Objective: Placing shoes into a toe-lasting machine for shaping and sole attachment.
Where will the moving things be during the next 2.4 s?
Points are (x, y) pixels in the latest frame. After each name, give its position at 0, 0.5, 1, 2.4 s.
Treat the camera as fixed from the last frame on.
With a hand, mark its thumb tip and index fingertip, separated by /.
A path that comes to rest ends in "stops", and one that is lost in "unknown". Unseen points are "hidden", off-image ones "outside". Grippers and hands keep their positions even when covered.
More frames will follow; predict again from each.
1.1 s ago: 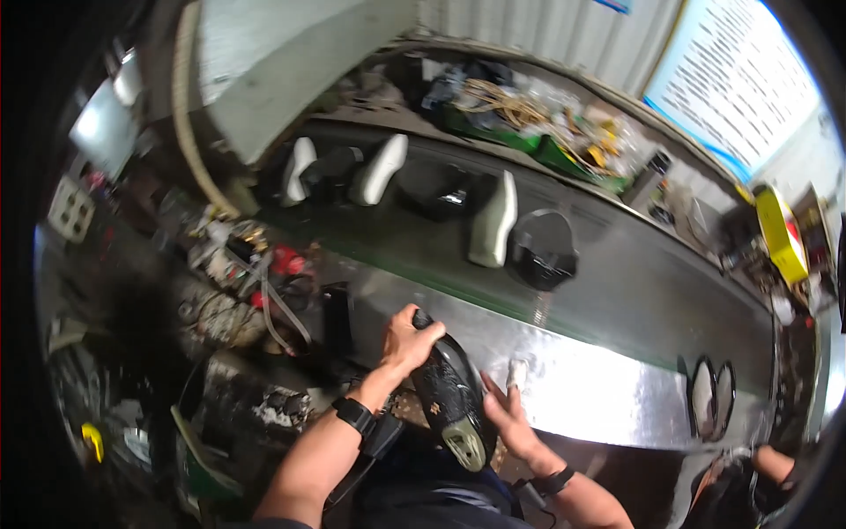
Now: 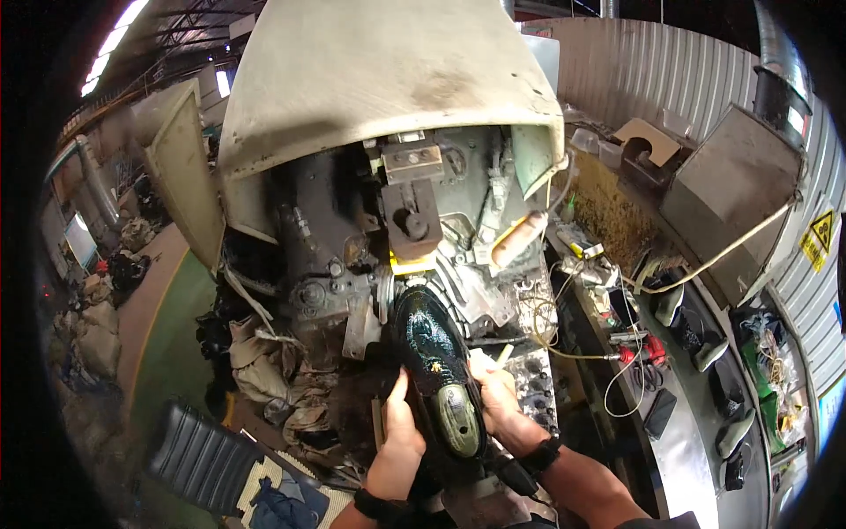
left hand: (405, 366)/(433, 361) (406, 360)/(417, 359) (409, 366)/(423, 366) (440, 448)/(447, 444)
right hand: (470, 361)/(463, 361) (467, 349)/(460, 345) (470, 345)/(455, 348) (560, 370)/(555, 371)

